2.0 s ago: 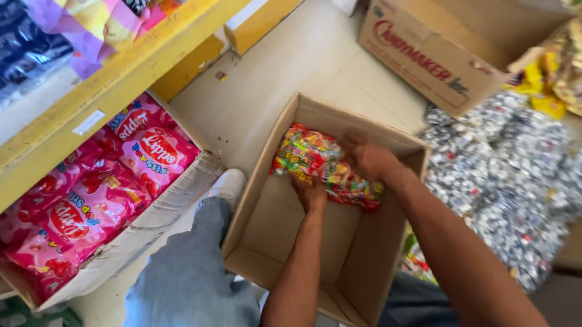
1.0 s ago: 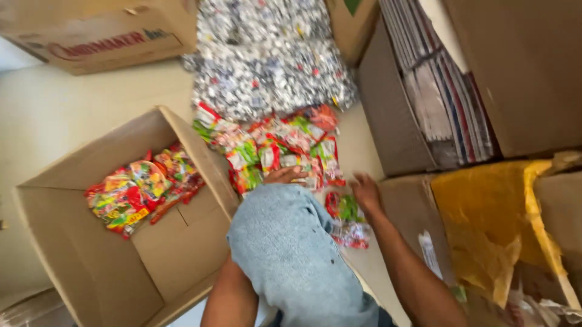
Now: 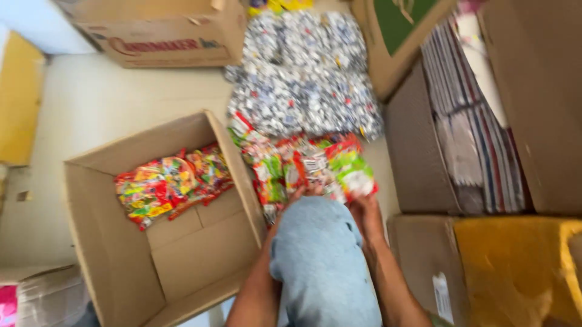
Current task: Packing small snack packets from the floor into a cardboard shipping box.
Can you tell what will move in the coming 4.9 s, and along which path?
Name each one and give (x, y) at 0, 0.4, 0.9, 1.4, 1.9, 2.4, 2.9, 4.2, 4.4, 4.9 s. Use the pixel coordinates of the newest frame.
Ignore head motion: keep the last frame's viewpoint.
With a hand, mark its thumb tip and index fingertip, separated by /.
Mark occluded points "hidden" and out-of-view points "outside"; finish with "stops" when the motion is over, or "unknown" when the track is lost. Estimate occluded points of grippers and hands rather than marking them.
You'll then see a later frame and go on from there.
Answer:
red and green candy packet: (335, 171) (296, 174) (187, 185) (172, 188) (174, 191) (182, 187) (174, 193) stops
red and green candy packet: hidden hidden hidden hidden hidden hidden hidden (341, 214) (371, 199) (308, 171)
left hand: (315, 187)/(314, 181) (287, 187)/(283, 180) (173, 200)/(176, 191) (160, 212)/(154, 208) (172, 208)/(171, 209) (172, 218)/(177, 213) (164, 222)/(171, 216) (319, 213)/(317, 212) (323, 218)/(319, 214) (287, 185)/(281, 167)
right hand: (357, 193)/(355, 177) (350, 177)/(337, 168) (196, 171)/(224, 161) (181, 175)/(199, 165) (170, 185)/(170, 174) (178, 205)/(175, 176) (149, 183)/(144, 162) (347, 207)/(348, 204) (371, 200)/(374, 193) (341, 183)/(328, 168)

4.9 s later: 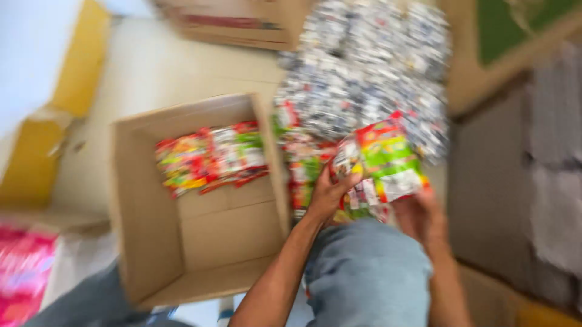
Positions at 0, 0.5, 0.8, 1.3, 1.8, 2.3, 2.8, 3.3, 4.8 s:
red and green candy packet: (377, 165) (256, 166) (206, 163) (179, 173) (170, 171) (169, 172) (176, 164) stops
red and green candy packet: (360, 167) (360, 167) (360, 167) (360, 167) (360, 167) (360, 167) (360, 167) (355, 170) (318, 145)
left hand: (358, 176)/(352, 154) (209, 183)/(216, 168) (156, 197)/(161, 188) (155, 191)/(153, 190) (163, 190)/(167, 189) (165, 193)/(174, 190) (274, 145)/(283, 141) (362, 195)/(359, 198) (300, 173)/(296, 160)
right hand: (422, 187)/(406, 167) (237, 163)/(261, 167) (188, 158)/(212, 152) (161, 162)/(160, 153) (143, 182)/(129, 164) (134, 165)/(137, 155) (271, 110)/(280, 109) (359, 193)/(367, 166) (327, 151)/(331, 157)

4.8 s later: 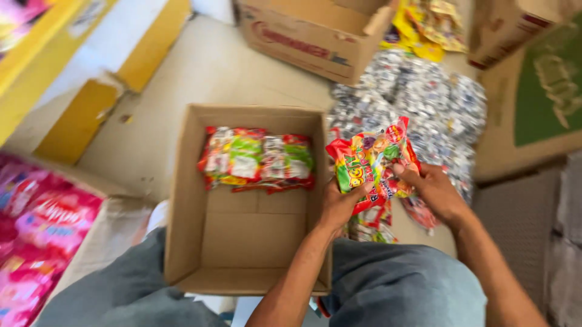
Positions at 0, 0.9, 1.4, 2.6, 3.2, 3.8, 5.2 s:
red and green candy packet: (373, 164) (271, 151) (270, 149) (272, 155) stops
red and green candy packet: hidden hidden hidden (364, 189) (405, 208) (403, 190) (205, 155)
left hand: (369, 185)/(362, 173) (266, 171)/(259, 169) (262, 174)/(269, 177) (378, 200)/(374, 198) (382, 202)/(366, 198) (389, 189)/(389, 175) (204, 169)/(205, 172)
right hand: (397, 171)/(393, 177) (265, 160)/(266, 136) (262, 166)/(257, 144) (381, 203)/(383, 203) (420, 230)/(421, 217) (430, 204)/(422, 190) (190, 156)/(185, 137)

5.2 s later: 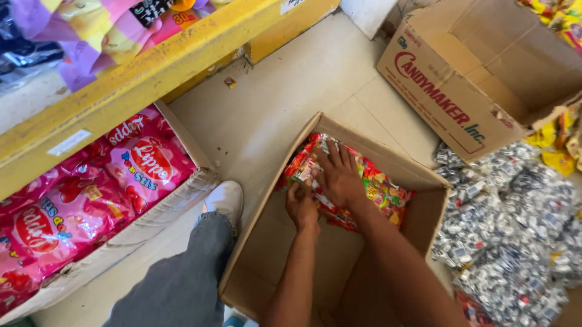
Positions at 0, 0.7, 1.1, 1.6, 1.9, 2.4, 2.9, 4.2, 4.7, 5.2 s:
red and green candy packet: outside outside outside outside outside outside outside (352, 196) (365, 191) (363, 193)
left hand: (309, 180)/(304, 181) (308, 189)/(308, 185) (349, 198)/(349, 197) (520, 315)/(517, 312) outside outside outside (334, 193)/(333, 190) (332, 201)/(328, 197) (349, 201)/(343, 221)
right hand: (315, 169)/(318, 146) (346, 149)/(340, 144) (475, 212)/(469, 207) (539, 319)/(530, 309) outside outside outside (340, 184)/(345, 163) (333, 185)/(341, 164) (433, 181)/(423, 178)

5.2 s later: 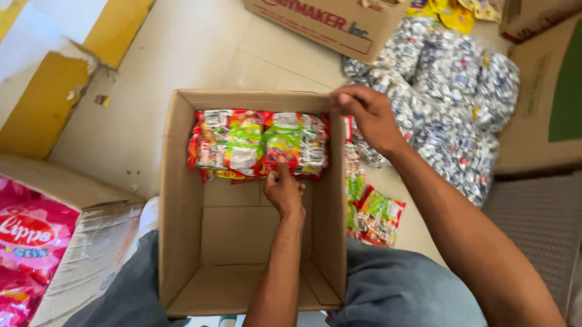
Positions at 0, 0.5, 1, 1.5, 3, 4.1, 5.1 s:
red and green candy packet: (380, 218) (380, 218) (384, 212) (433, 199) (240, 125) (239, 143) (224, 137)
left hand: (281, 158)/(286, 179) (429, 168)/(421, 164) (396, 195)/(378, 192) (433, 208)/(422, 197) (213, 149)/(207, 144) (217, 160)/(213, 162) (387, 183)/(364, 169)
right hand: (340, 102)/(332, 103) (434, 172)/(427, 171) (406, 214)/(408, 214) (456, 221)/(453, 208) (260, 116)/(267, 115) (219, 143)/(209, 120) (404, 172)/(398, 170)

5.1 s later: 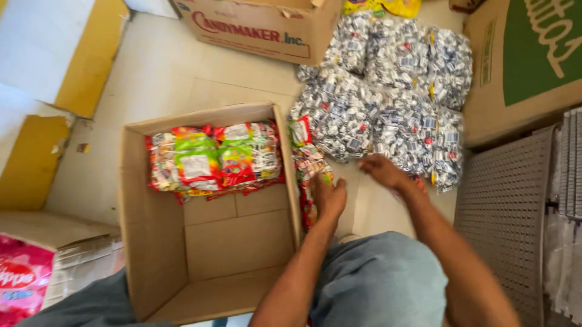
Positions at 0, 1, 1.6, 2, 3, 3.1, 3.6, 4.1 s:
red and green candy packet: (314, 173) (357, 190) (288, 156) (233, 159) (223, 155) (224, 153) (224, 163) (234, 153)
left hand: (341, 180)/(318, 171) (353, 180)/(343, 167) (268, 159)/(266, 145) (216, 173)/(220, 167) (225, 180)/(233, 176) (225, 181)/(234, 177) (228, 178)/(237, 188) (323, 172)/(324, 169)
right hand: (358, 166)/(356, 165) (371, 186)/(378, 170) (316, 154)/(320, 144) (251, 145)/(259, 129) (203, 173)/(193, 153) (202, 173)/(192, 152) (202, 163)/(193, 141) (319, 151)/(319, 123)

